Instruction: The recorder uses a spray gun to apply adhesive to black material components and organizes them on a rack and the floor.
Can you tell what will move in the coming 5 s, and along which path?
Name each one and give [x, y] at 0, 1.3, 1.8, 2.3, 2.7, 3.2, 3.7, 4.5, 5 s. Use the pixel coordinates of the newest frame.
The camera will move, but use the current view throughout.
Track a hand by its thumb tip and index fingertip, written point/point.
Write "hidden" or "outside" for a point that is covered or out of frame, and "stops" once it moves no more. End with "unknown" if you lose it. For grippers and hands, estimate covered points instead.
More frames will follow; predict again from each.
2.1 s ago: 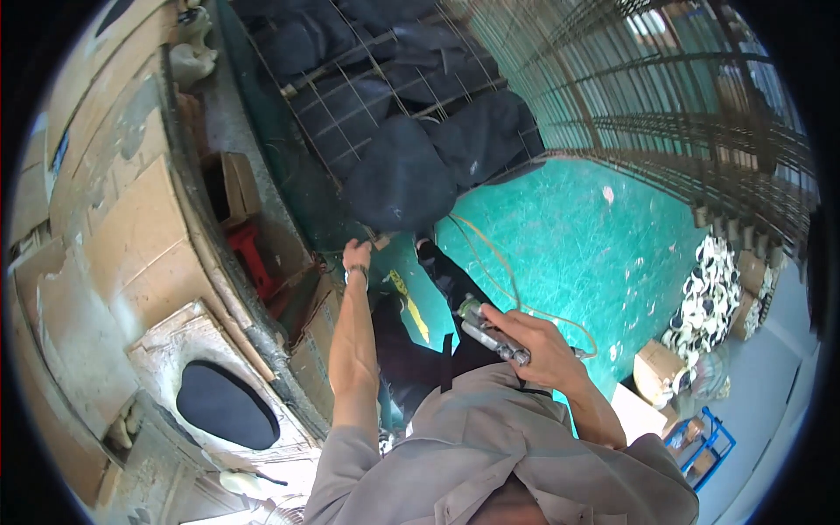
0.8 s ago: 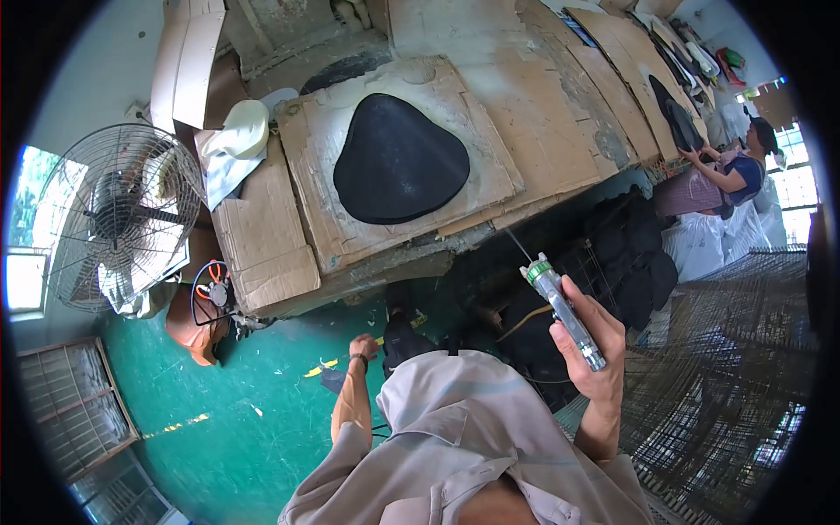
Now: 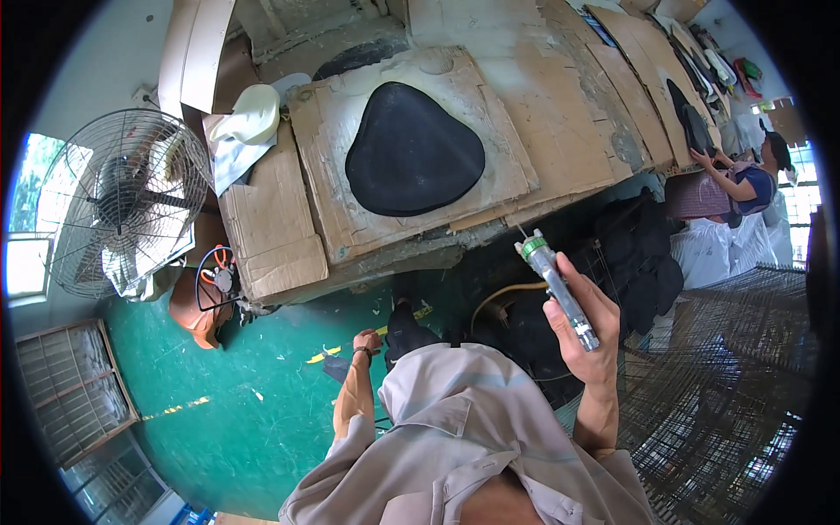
metal spray gun: [558, 290] [581, 346] [560, 376] [559, 392] [539, 405] [515, 397] [504, 406] stops
black saddle-shaped fabric piece: [412, 154] [414, 153] [460, 139] [623, 246] [614, 295] [582, 276] stops
black saddle-shaped fabric piece: [621, 333] [621, 333] [621, 333] [621, 333] [621, 333] [621, 333] [617, 330] [643, 352] [603, 335]
left hand: [374, 332]/[374, 327] [370, 200]/[363, 193] [447, 134]/[435, 111] [635, 239]/[639, 225] [615, 269]/[619, 268] [592, 308]/[591, 304] [610, 333]/[604, 335] [627, 348]/[627, 346] [582, 320]/[583, 316]
right hand: [551, 303]/[562, 254] [571, 362]/[584, 318] [550, 383]/[575, 354] [548, 406]/[570, 386] [532, 415]/[547, 402] [510, 413]/[522, 398] [499, 411]/[509, 405] [504, 404]/[511, 399] [497, 404]/[505, 399]

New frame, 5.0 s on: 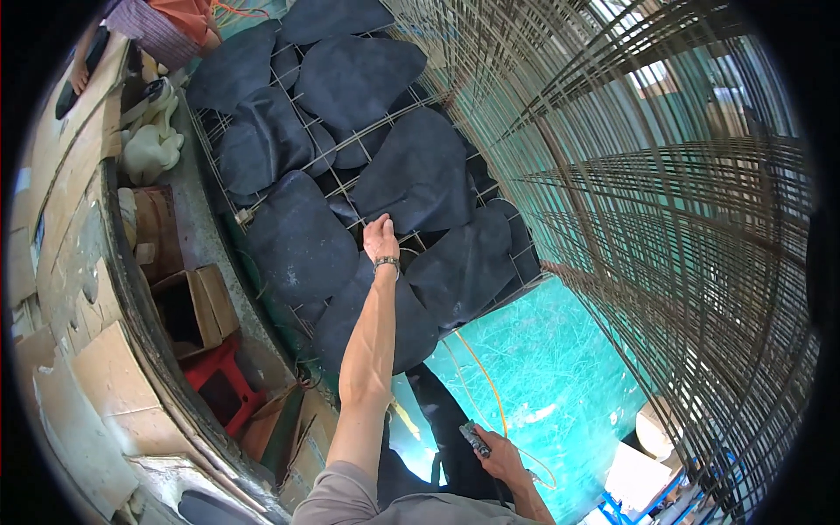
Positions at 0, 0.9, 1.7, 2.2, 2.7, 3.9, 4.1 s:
metal spray gun: [475, 440] [461, 447] outside hidden hidden hidden outside
black saddle-shaped fabric piece: [415, 173] [389, 350] hidden hidden hidden hidden hidden
wire grid rack panel: hidden [479, 104] [281, 254] stops
left hand: [384, 221]/[378, 213] [525, 456]/[499, 371] outside unknown
right hand: [476, 451]/[478, 426] [468, 456]/[463, 440] outside [803, 271]/[790, 235] unknown

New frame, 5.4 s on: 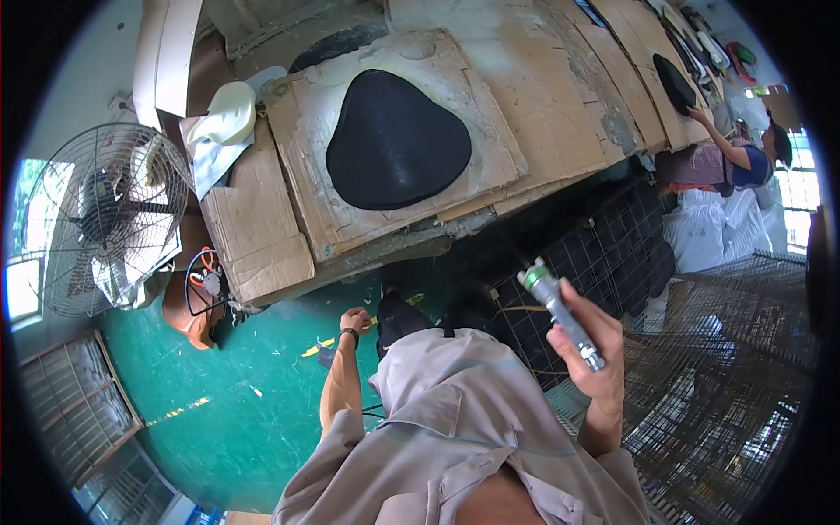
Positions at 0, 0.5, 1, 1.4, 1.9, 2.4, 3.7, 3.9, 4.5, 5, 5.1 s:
metal spray gun: [562, 315] [527, 313] [566, 313] [561, 349] [551, 329] [543, 358] [559, 414] [566, 400] [575, 363] [569, 323] [578, 320]
black saddle-shaped fabric piece: [394, 144] [394, 144] [394, 144] [394, 144] [394, 144] [393, 137] [552, 364] [561, 357] stops
left hand: [364, 310]/[364, 307] [365, 311]/[365, 308] [365, 318]/[365, 316] [370, 303]/[370, 300] [353, 196]/[345, 190] [361, 144]/[358, 143] [567, 335]/[568, 335] [500, 295]/[496, 292] [367, 320]/[369, 316] [369, 325]/[370, 323] [364, 310]/[362, 303]
right hand: [554, 331]/[568, 278] [520, 332]/[528, 276] [555, 325]/[570, 277] [554, 362]/[564, 313] [543, 348]/[557, 300] [532, 372]/[552, 337] [548, 428]/[566, 412] [555, 410]/[577, 390] [570, 373]/[584, 335] [562, 338]/[576, 291] [569, 335]/[585, 286]

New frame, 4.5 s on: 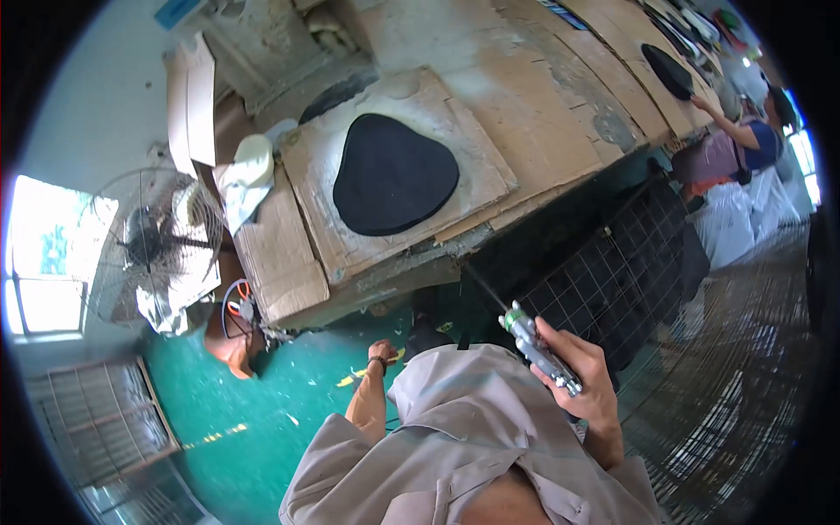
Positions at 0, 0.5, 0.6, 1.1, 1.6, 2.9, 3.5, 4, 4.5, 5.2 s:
metal spray gun: [539, 349] [518, 303] [524, 298] [497, 328] [513, 284] [546, 352] [554, 390] [586, 412] [592, 397] [530, 334]
black saddle-shaped fabric piece: [391, 176] [391, 176] [391, 176] [391, 176] [391, 176] [395, 172] [492, 124] [651, 288] [629, 330] [629, 330]
left hand: [389, 343]/[391, 339] [391, 348]/[393, 346] [385, 332]/[384, 327] [389, 338]/[389, 333] [385, 341]/[385, 336] [366, 200]/[361, 197] [484, 130]/[485, 119] [662, 275]/[669, 274] [506, 303]/[510, 302] [382, 327]/[383, 324]
right hand: [539, 362]/[542, 317] [515, 320]/[519, 269] [520, 315]/[523, 261] [498, 348]/[492, 294] [511, 298]/[511, 250] [537, 364]/[555, 324] [548, 409]/[578, 374] [573, 429]/[600, 407] [581, 413]/[606, 389] [525, 351]/[530, 302]

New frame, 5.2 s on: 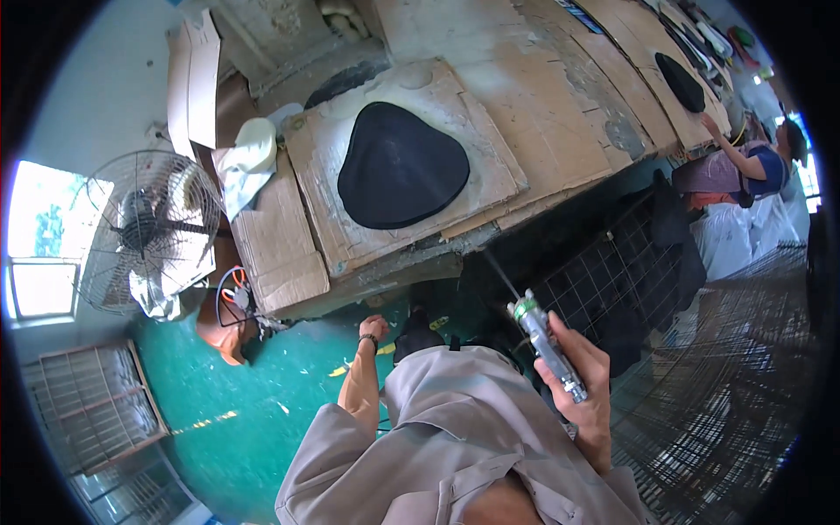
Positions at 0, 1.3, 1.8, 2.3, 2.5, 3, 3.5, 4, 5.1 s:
metal spray gun: [547, 346] [497, 286] [532, 317] [552, 329] [526, 337] [561, 353] [552, 385] [566, 421] [559, 362]
black saddle-shaped fabric piece: [399, 168] [399, 168] [399, 168] [399, 168] [399, 168] [410, 165] [491, 124] [604, 300] [556, 324]
left hand: [382, 319]/[383, 316] [383, 336]/[384, 332] [388, 330]/[387, 325] [386, 281]/[386, 274] [368, 225]/[364, 220] [372, 192]/[361, 186] [485, 141]/[482, 121] [597, 291]/[608, 286] [389, 308]/[390, 304]
right hand: [540, 362]/[550, 315] [497, 300]/[493, 248] [530, 330]/[532, 280] [547, 341]/[562, 293] [520, 353]/[530, 300] [547, 363]/[569, 326] [545, 401]/[576, 368] [550, 438]/[584, 411] [551, 375]/[568, 331]

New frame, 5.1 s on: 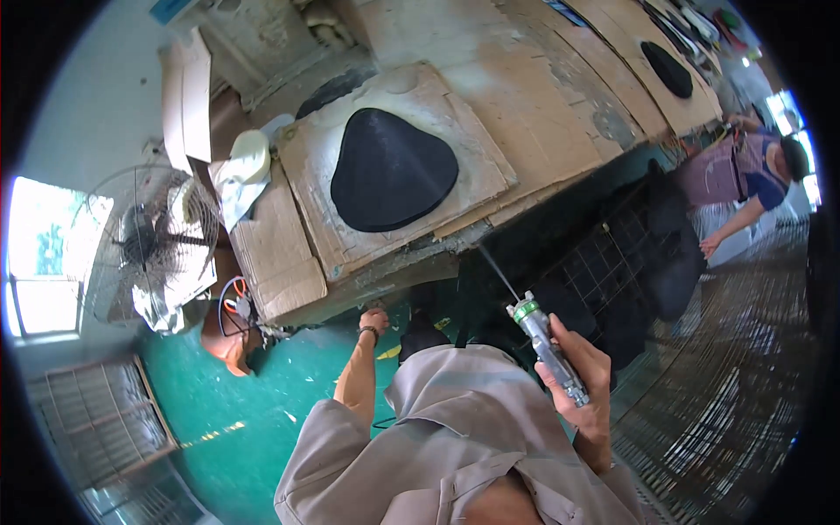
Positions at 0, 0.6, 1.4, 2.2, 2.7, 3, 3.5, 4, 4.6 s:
metal spray gun: [549, 349] [541, 320] [520, 295] [516, 330] [542, 354] [544, 375] [566, 407] [557, 404] [550, 363]
black saddle-shaped fabric piece: [390, 172] [390, 172] [390, 172] [390, 172] [393, 166] [457, 140] [632, 226] [597, 270] [597, 270]
left hand: [383, 313]/[385, 309] [383, 327]/[381, 324] [385, 339]/[384, 335] [349, 221]/[341, 216] [357, 181]/[350, 179] [443, 119]/[437, 109] [621, 199]/[632, 200] [525, 264]/[527, 260] [376, 300]/[379, 296]
right hand: [542, 364]/[554, 317] [534, 336]/[537, 284] [521, 308]/[519, 261] [508, 355]/[508, 307] [531, 373]/[553, 328] [536, 401]/[563, 359] [552, 429]/[582, 399] [547, 423]/[572, 396] [557, 393]/[552, 334]

